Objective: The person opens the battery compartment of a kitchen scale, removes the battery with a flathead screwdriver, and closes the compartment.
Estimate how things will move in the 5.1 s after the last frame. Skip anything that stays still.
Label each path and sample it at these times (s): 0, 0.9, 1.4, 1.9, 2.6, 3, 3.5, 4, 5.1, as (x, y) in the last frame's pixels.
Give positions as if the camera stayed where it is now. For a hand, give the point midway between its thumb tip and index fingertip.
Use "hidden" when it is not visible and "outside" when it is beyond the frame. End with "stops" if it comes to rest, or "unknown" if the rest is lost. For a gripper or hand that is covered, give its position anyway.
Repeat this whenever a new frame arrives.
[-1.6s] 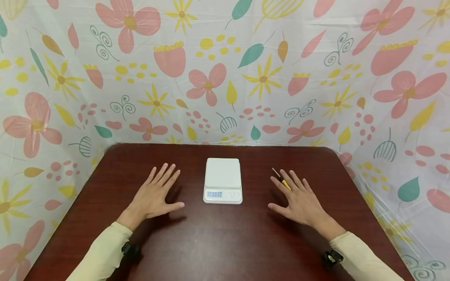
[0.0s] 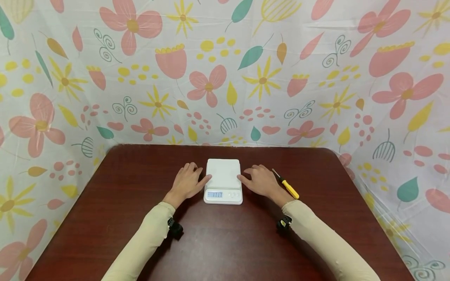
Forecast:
white kitchen scale: (223, 181) (223, 181) (224, 181) (224, 181) (224, 179) (225, 174) (227, 170) (228, 172) (226, 186)
left hand: (213, 172) (215, 174) (216, 173) (216, 173) (216, 174) (216, 171) (216, 170) (215, 175) (214, 182)
right hand: (248, 175) (245, 177) (246, 176) (247, 175) (249, 176) (250, 174) (250, 175) (254, 180) (252, 188)

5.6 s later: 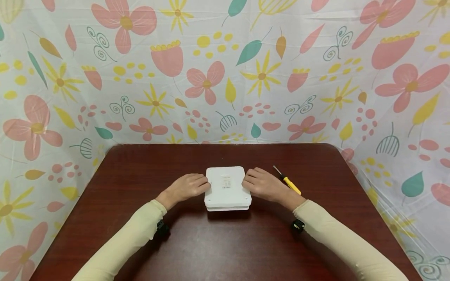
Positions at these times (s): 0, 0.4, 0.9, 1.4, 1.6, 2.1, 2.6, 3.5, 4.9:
left hand: (214, 183) (215, 183) (216, 184) (215, 186) (216, 186) (211, 173) (215, 161) (219, 167) (212, 171)
right hand: (252, 183) (251, 185) (251, 186) (252, 187) (252, 188) (255, 191) (262, 201) (252, 213) (259, 197)

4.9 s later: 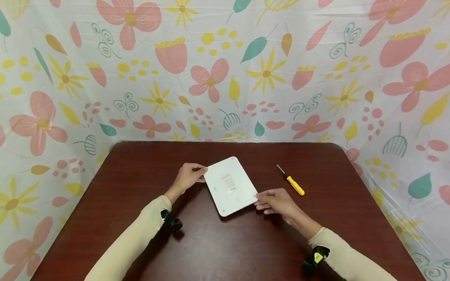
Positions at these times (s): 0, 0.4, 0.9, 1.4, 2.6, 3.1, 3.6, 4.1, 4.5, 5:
white battery cover: (219, 190) (220, 189) (225, 191) stops
left hand: (215, 169) (209, 175) (210, 189) (212, 195) (210, 181) (215, 183) stops
right hand: (262, 196) (263, 184) (261, 172) (257, 166) (256, 168) (258, 168) (245, 180) (235, 194) stops

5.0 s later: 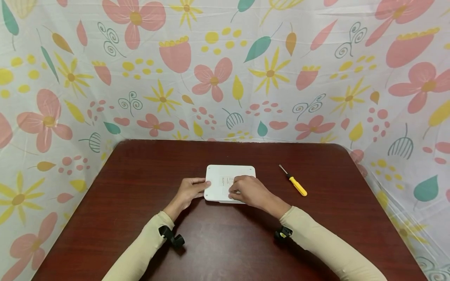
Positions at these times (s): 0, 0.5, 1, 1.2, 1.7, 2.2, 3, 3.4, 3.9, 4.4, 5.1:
white battery cover: (229, 191) (228, 191) (228, 190) (228, 187) (230, 183) (248, 174) (292, 168) (303, 173) (303, 175) (302, 177) (299, 174)
right hand: (237, 196) (239, 197) (240, 196) (242, 193) (242, 184) (260, 177) (306, 166) (316, 171) (316, 173) (316, 175) (299, 181)

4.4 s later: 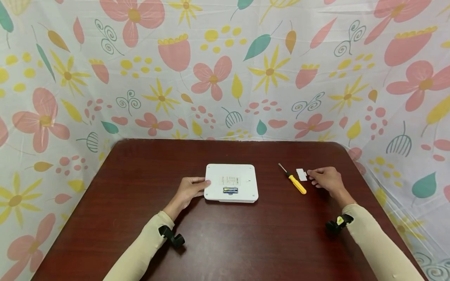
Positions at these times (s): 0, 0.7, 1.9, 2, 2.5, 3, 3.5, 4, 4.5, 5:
yellow-handled screwdriver: (292, 179) (292, 179) (290, 172) (287, 173) (271, 172) (262, 176) (255, 181) (253, 181) (249, 181) (243, 183)
right hand: (315, 173) (299, 179) (298, 175) (295, 176) (280, 174) (271, 178) (265, 182) (264, 182) (261, 183) (255, 181)

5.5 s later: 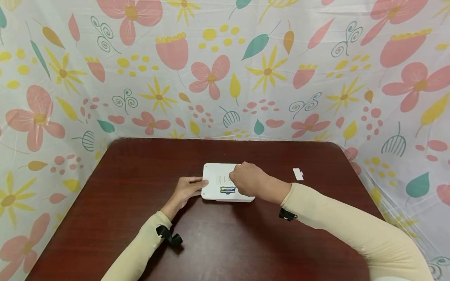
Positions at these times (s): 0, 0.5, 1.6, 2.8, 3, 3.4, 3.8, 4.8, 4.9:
yellow-handled screwdriver: (236, 187) (242, 182) (252, 181) (256, 185) (255, 185) (257, 185) (257, 182) (253, 183) (253, 184)
right hand: (247, 183) (252, 181) (263, 184) (263, 184) (263, 185) (263, 184) (266, 183) (263, 185) (263, 186)

